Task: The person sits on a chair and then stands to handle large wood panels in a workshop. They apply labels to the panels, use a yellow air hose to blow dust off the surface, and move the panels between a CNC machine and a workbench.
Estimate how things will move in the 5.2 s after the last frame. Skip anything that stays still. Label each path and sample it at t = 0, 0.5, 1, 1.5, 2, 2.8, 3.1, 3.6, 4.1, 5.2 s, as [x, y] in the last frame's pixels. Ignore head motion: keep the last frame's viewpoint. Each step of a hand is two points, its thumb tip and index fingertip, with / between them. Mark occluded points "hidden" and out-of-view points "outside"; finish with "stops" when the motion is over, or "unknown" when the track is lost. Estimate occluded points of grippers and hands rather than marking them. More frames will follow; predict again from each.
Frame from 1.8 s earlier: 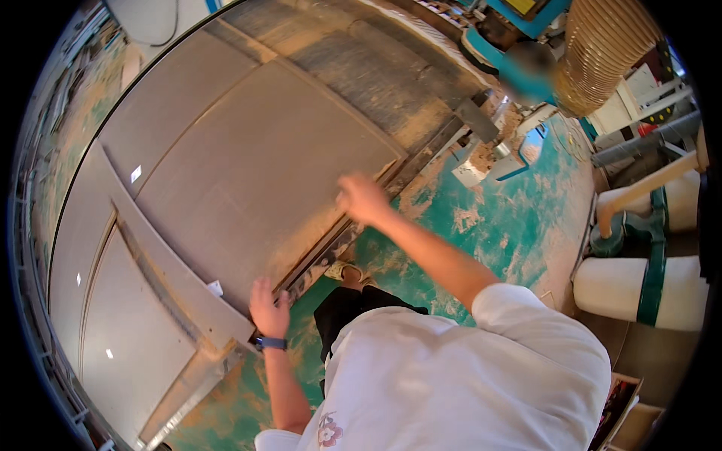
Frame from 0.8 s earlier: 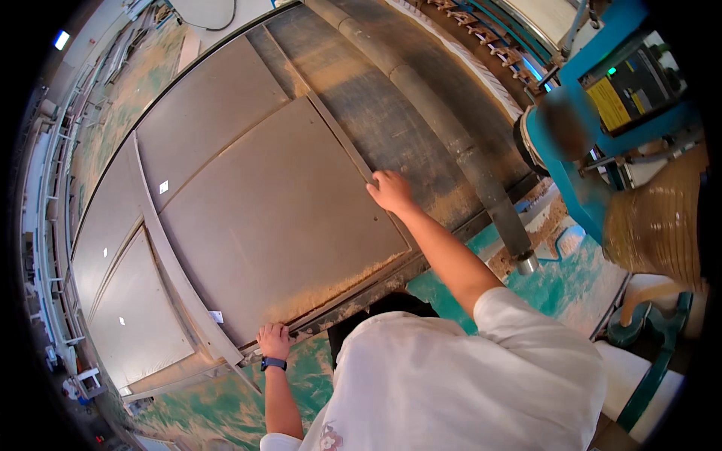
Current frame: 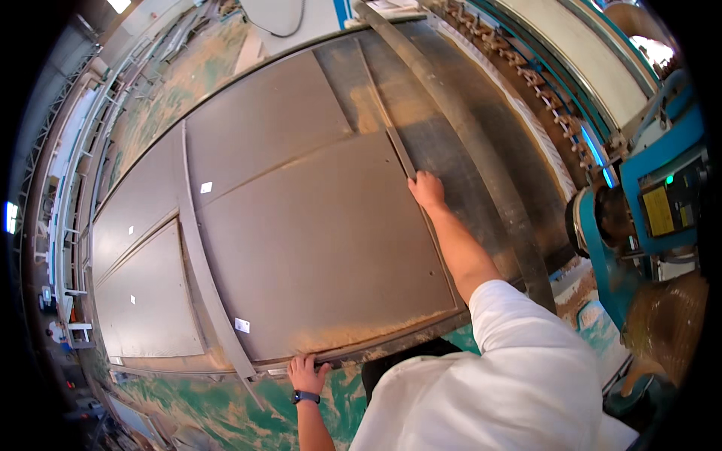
thin wood offcut strip: [420, 201] [422, 203] [457, 204] [456, 217] [473, 222] [311, 260] [259, 302] [206, 291] [233, 294] hidden
thin wood offcut strip: [359, 346] [359, 346] [359, 346] [359, 346] [382, 343] [273, 322] [273, 284] [221, 284] [238, 286] hidden
left hand: [327, 365]/[314, 355] [358, 256]/[349, 238] [360, 242]/[351, 224] [355, 245]/[346, 227] [368, 359]/[367, 347] [301, 335]/[295, 327] [281, 300]/[272, 293] [231, 305]/[202, 297] [246, 302]/[220, 292] [414, 369]/[406, 364]
right hand: [412, 174]/[422, 174] [408, 174]/[419, 171] [456, 172]/[464, 171] [454, 233]/[466, 214] [466, 227]/[466, 209] [351, 297]/[337, 266] [301, 341]/[281, 303] [313, 353]/[305, 326] [374, 373]/[375, 354] [522, 430]/[528, 423]

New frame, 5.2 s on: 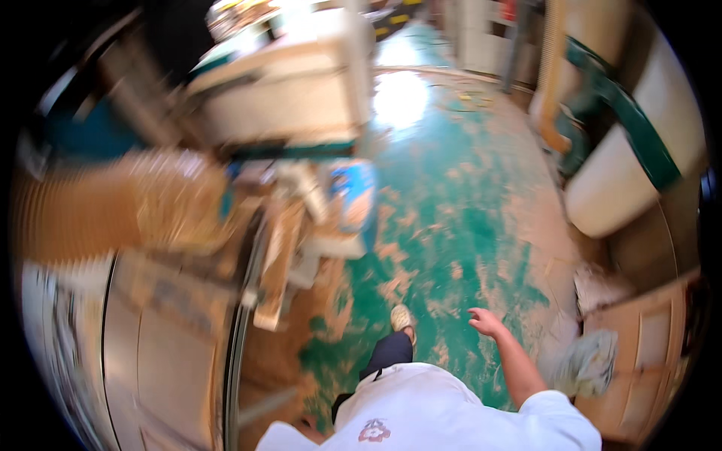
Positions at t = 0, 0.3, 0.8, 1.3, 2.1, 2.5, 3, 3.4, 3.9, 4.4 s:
yellow air blow gun with hose: [465, 98] [465, 98] [465, 98] [465, 98] [465, 98] [465, 98] [460, 84] [438, 39] [393, 27] [359, 19]
left hand: [318, 393]/[316, 396] [361, 292]/[355, 293] [420, 167]/[416, 165] [395, 163]/[390, 169] [431, 80]/[428, 81] [433, 104]/[429, 108] [438, 81]/[433, 84] [440, 40]/[440, 45] [402, 31]/[400, 32] [329, 43]/[325, 44]
right hand: [472, 323]/[471, 311] [504, 309]/[507, 303] [499, 287]/[500, 288] [510, 124]/[511, 124] [485, 87]/[487, 90] [467, 102]/[470, 103] [464, 85]/[466, 88] [440, 34]/[443, 36] [393, 27]/[392, 29] [362, 19]/[361, 22]

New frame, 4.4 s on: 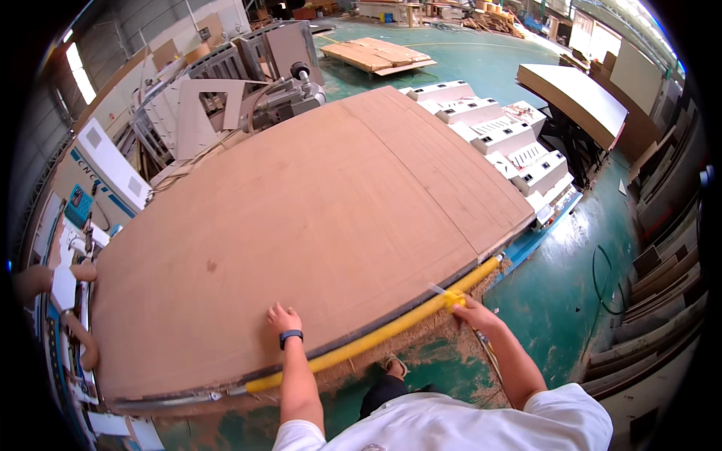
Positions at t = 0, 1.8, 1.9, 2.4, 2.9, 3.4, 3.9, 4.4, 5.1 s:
yellow air blow gun with hose: [455, 300] [461, 252] [392, 313] [284, 306] [177, 389] [160, 313] [127, 309] [123, 385] [172, 427]
left hand: [299, 306]/[287, 300] [355, 418]/[345, 416] [351, 449]/[342, 449] outside outside outside outside outside outside
right hand: [455, 314]/[451, 310] [453, 258]/[452, 263] [395, 301]/[395, 303] [283, 308]/[287, 315] [180, 384]/[185, 385] [158, 311]/[163, 314] [130, 305]/[134, 306] [127, 382]/[132, 386] outside/[204, 445]

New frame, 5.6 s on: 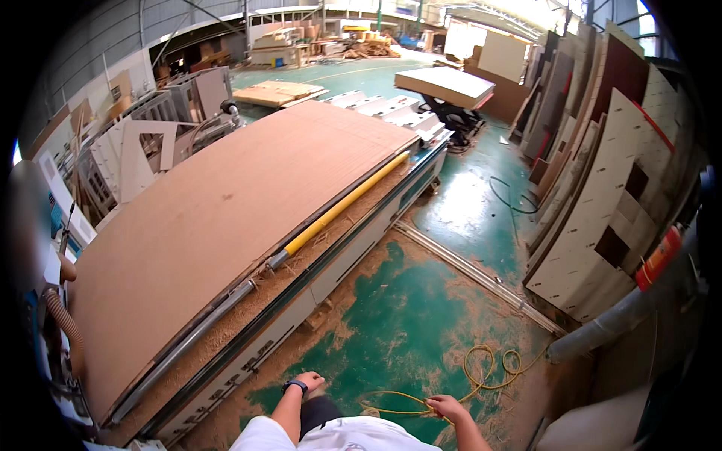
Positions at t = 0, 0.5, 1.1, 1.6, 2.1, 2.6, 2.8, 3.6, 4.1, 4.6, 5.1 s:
yellow air blow gun with hose: [395, 404] [471, 405] stops
left hand: [323, 379]/[319, 378] [354, 259]/[356, 259] [445, 224]/[440, 225] [408, 230]/[405, 232] [469, 137]/[469, 138] [447, 129]/[445, 130] [437, 126]/[435, 128] [426, 105]/[424, 106] [421, 101]/[420, 102] [435, 95]/[435, 97] [435, 93]/[433, 95]
right hand: [426, 402]/[426, 403] [488, 385]/[488, 388] [495, 317]/[493, 321] [519, 213]/[519, 214] [505, 204]/[505, 206] [496, 146]/[496, 148] [479, 122]/[478, 123] [471, 108]/[473, 110] [462, 105]/[464, 108] [444, 98]/[442, 101] [443, 95]/[441, 98]

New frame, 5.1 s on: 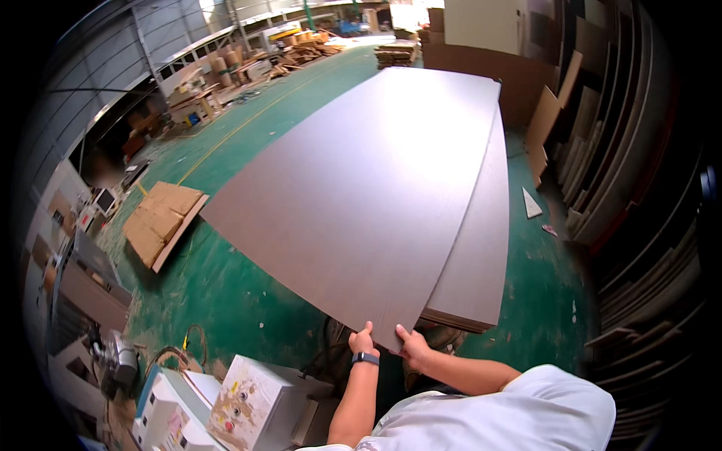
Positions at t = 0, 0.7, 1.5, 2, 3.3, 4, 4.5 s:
large grey-brown laminated panel: [378, 180] [351, 318] outside outside outside [397, 437] [461, 360]
left hand: [370, 321]/[366, 321] outside unknown
right hand: [399, 326]/[394, 329] [516, 315]/[512, 314] outside/[492, 450] outside unknown

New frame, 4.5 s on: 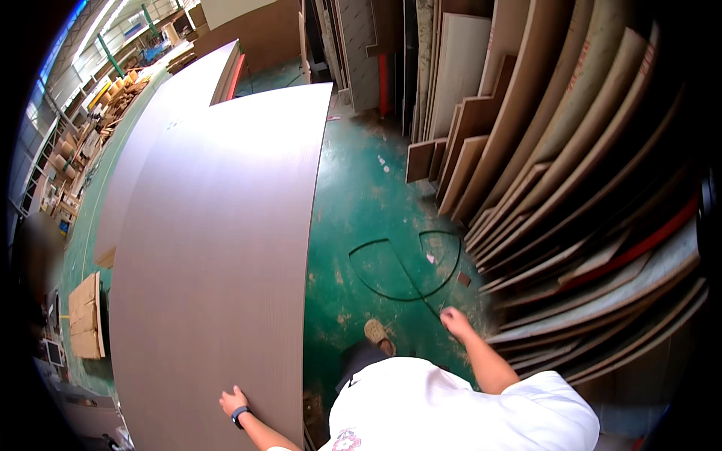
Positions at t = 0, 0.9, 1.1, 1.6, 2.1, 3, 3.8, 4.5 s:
large grey-brown laminated panel: [220, 242] [221, 170] [220, 165] [217, 144] [219, 149] [194, 201] [151, 311] [184, 443]
left hand: [235, 388]/[223, 393] [287, 176]/[271, 175] [275, 164]/[258, 170] [269, 134]/[255, 142] [321, 131]/[319, 136] [351, 105]/[362, 112] [354, 232]/[375, 235] [327, 396]/[340, 384]
right hand: [442, 315]/[442, 316] [398, 138]/[397, 138] [385, 116]/[384, 118] [361, 95]/[361, 98] [289, 90]/[287, 94] [212, 121]/[212, 130] [174, 194]/[171, 207] [168, 318]/[171, 323]

